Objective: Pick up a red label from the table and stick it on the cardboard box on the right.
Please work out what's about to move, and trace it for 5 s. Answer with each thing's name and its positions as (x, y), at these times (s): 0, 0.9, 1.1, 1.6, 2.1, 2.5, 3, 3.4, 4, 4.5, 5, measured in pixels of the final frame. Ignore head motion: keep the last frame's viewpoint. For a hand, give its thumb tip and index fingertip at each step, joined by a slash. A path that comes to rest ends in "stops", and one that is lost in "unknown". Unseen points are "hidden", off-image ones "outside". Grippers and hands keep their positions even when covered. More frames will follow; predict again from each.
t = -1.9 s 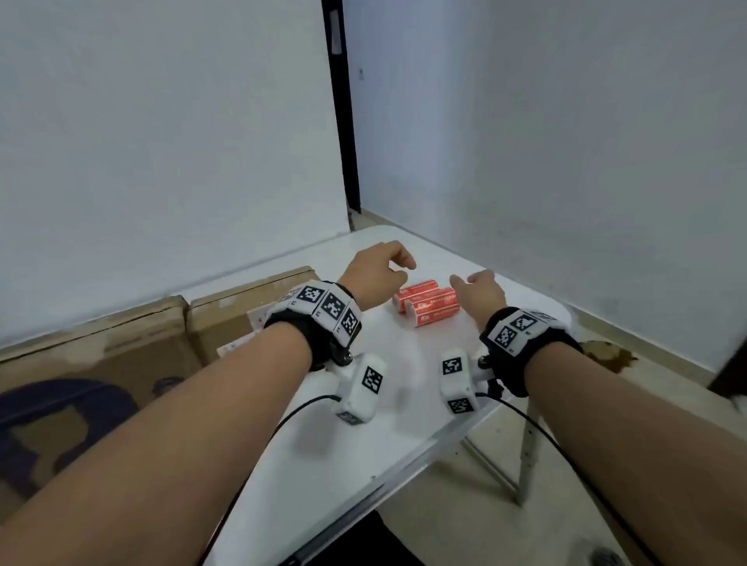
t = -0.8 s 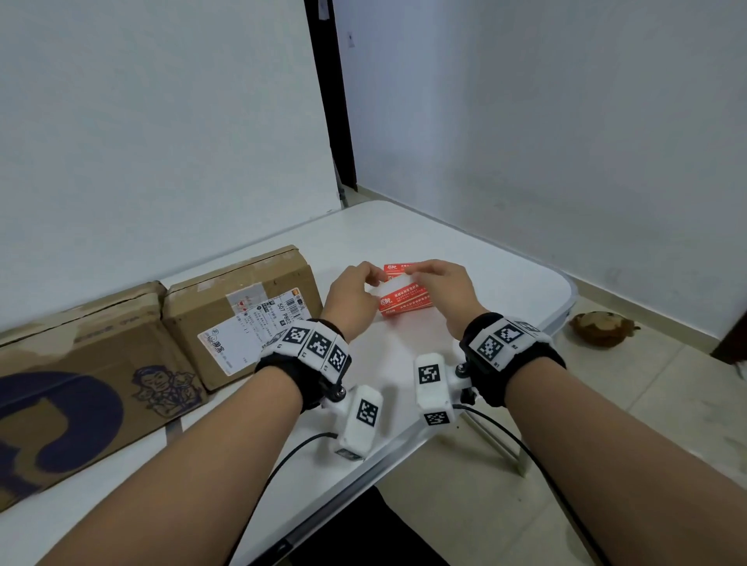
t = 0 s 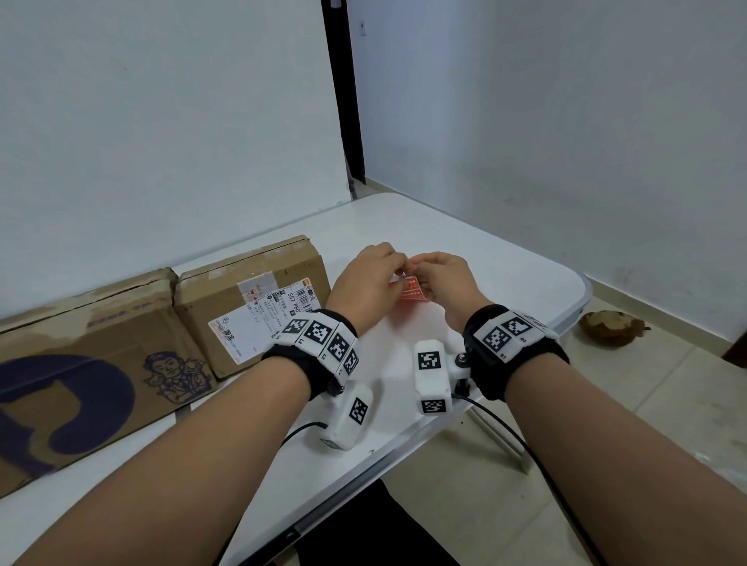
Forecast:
curled white backing sheet with red labels: (411, 289) (412, 285) (405, 291) (393, 285) stops
red label: hidden (398, 281) (383, 259) (334, 211) (275, 220) (256, 208) (239, 230) (249, 237) (248, 244) (248, 246) (250, 256)
left hand: (405, 279)/(408, 271) (397, 282)/(398, 275) (385, 245)/(388, 238) (318, 205)/(330, 189) (250, 212)/(268, 194) (204, 247)/(223, 242) (206, 279)/(234, 271) (213, 282)/(238, 278) (252, 275)/(241, 255) (251, 266)/(249, 266) (250, 280)/(257, 272)
right hand: (412, 272)/(411, 265) (425, 280)/(414, 266) (423, 279)/(409, 264) (357, 197)/(352, 200) (283, 210)/(282, 214) (266, 199)/(263, 208) (245, 222)/(244, 231) (254, 230)/(254, 238) (256, 235)/(259, 245) (260, 241)/(257, 246) (259, 258)/(257, 252)

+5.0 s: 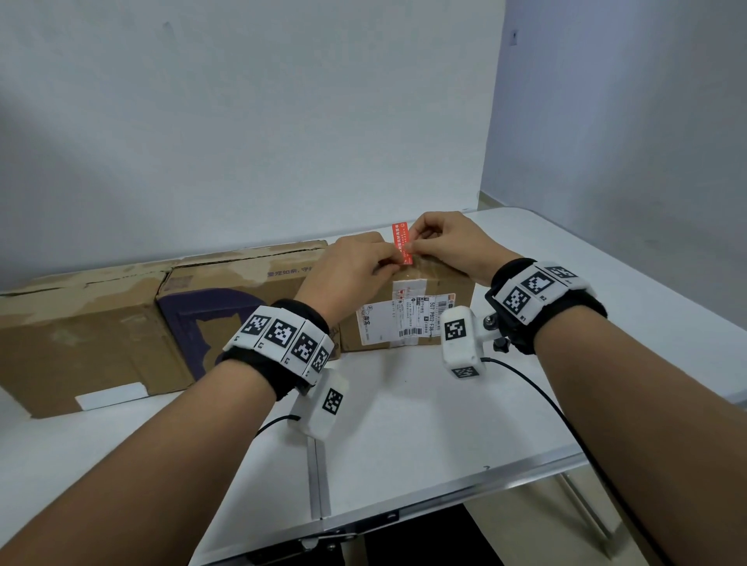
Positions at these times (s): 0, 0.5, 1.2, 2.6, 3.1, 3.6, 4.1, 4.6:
red label: (402, 244) (399, 250) (398, 256) stops
left hand: (400, 266)/(405, 260) (398, 270)/(403, 266) (374, 271)/(402, 272) (388, 264)/(381, 265) (391, 284)/(381, 261) (392, 285)/(380, 259) (395, 285)/(395, 244) (392, 286)/(405, 276)
right hand: (406, 247)/(406, 242) (402, 256)/(404, 249) (398, 257)/(414, 231) (418, 239)/(414, 242) (397, 251)/(405, 238) (396, 266)/(403, 249) (422, 265)/(404, 256) (423, 267)/(401, 262)

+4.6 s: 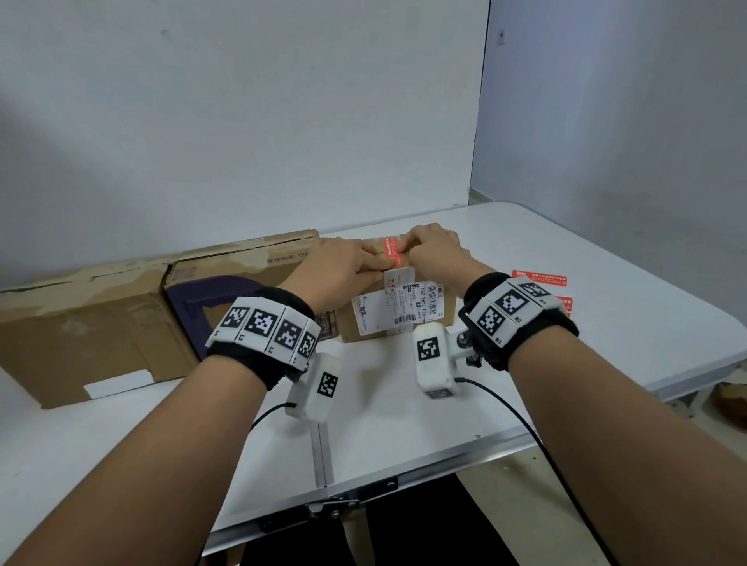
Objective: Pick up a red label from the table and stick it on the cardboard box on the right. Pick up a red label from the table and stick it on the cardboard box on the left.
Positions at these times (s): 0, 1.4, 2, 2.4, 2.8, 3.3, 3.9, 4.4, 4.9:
curled white backing sheet with red labels: (549, 289) (549, 289) (557, 290) (564, 293) (560, 290) (559, 295) (555, 296) (540, 290) (532, 306)
red label: hidden hidden hidden hidden hidden hidden (548, 277) (540, 246) (486, 220)
left hand: (387, 273)/(399, 264) (520, 257)/(530, 263) (537, 285)/(544, 275) (543, 282)/(553, 278) (541, 281)/(549, 279) (548, 285)/(557, 278) (547, 287)/(555, 288) (536, 239)/(534, 236) (478, 205)/(487, 200)
right hand: (416, 256)/(395, 252) (578, 284)/(574, 294) (547, 273)/(547, 267) (556, 282)/(548, 276) (553, 278)/(543, 268) (551, 280)/(545, 278) (563, 282)/(549, 268) (571, 278)/(549, 270) (520, 219)/(516, 221)

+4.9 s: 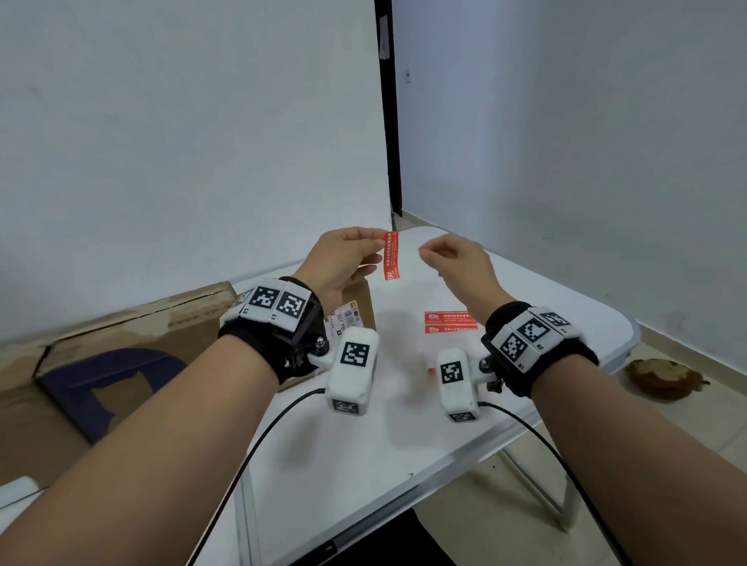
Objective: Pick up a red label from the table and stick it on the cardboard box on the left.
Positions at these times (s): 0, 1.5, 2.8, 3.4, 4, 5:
red label: (391, 256) (186, 256) (143, 297) (145, 305) (149, 312) (159, 317)
left hand: (381, 242)/(389, 236) (123, 318)/(136, 316) (138, 323)/(136, 314) (136, 329)/(143, 320) (132, 335)/(153, 324) (118, 335)/(151, 324)
right hand: (424, 250)/(421, 251) (198, 251)/(195, 258) (159, 289)/(155, 299) (164, 305)/(163, 305) (161, 316)/(165, 310) (170, 296)/(183, 291)

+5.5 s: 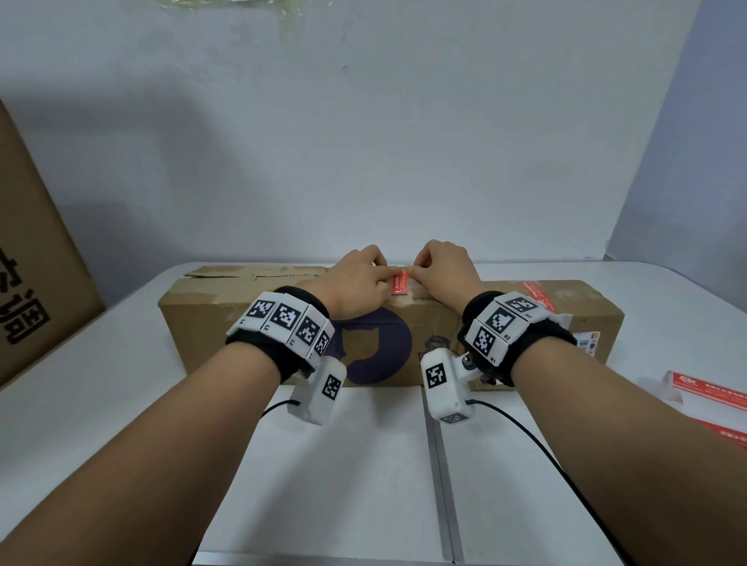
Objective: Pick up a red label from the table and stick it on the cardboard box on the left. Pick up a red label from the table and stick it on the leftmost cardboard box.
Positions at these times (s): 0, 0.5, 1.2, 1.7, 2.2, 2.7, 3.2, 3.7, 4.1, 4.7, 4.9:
curled white backing sheet with red labels: (710, 407) (710, 407) (710, 407) (710, 407) (710, 407) (710, 407) (710, 407) (710, 407) (725, 423) (737, 419) outside
left hand: (387, 280)/(404, 270) (380, 282)/(392, 277) (380, 291)/(390, 278) (390, 292)/(402, 279) (397, 303)/(403, 292) (385, 280)/(388, 283) (502, 238)/(528, 231) (716, 392)/(738, 386) (725, 427)/(744, 404) outside outside
right hand: (410, 264)/(416, 268) (420, 270)/(408, 271) (426, 290)/(398, 295) (438, 295)/(411, 303) (434, 296)/(411, 303) (434, 294)/(411, 298) (571, 275)/(537, 266) outside outside outside outside

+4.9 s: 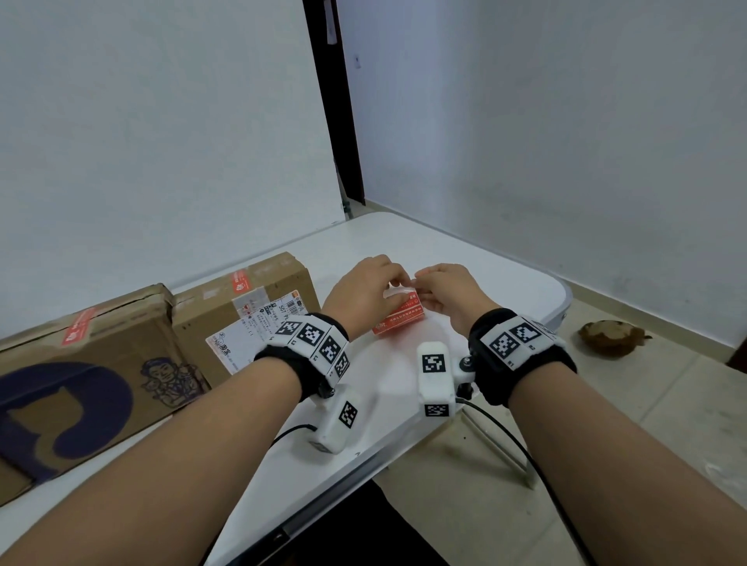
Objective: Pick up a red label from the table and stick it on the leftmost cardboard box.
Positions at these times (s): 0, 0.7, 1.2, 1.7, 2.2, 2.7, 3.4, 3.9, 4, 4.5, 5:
curled white backing sheet with red labels: (400, 310) (403, 305) (400, 302) (394, 313) (373, 313) (373, 313) (373, 313) hidden hidden hidden hidden
red label: hidden hidden (386, 289) (350, 269) (260, 233) (128, 256) outside outside outside outside outside
left hand: (406, 291)/(408, 282) (408, 286)/(412, 284) (393, 296)/(398, 293) (349, 256)/(350, 249) (244, 214)/(251, 211) (104, 238)/(113, 233) outside outside outside outside outside
right hand: (414, 284)/(419, 279) (416, 286)/(418, 283) (422, 287)/(405, 284) (413, 286)/(396, 280) (283, 218)/(284, 219) (136, 244)/(142, 249) outside outside outside outside outside

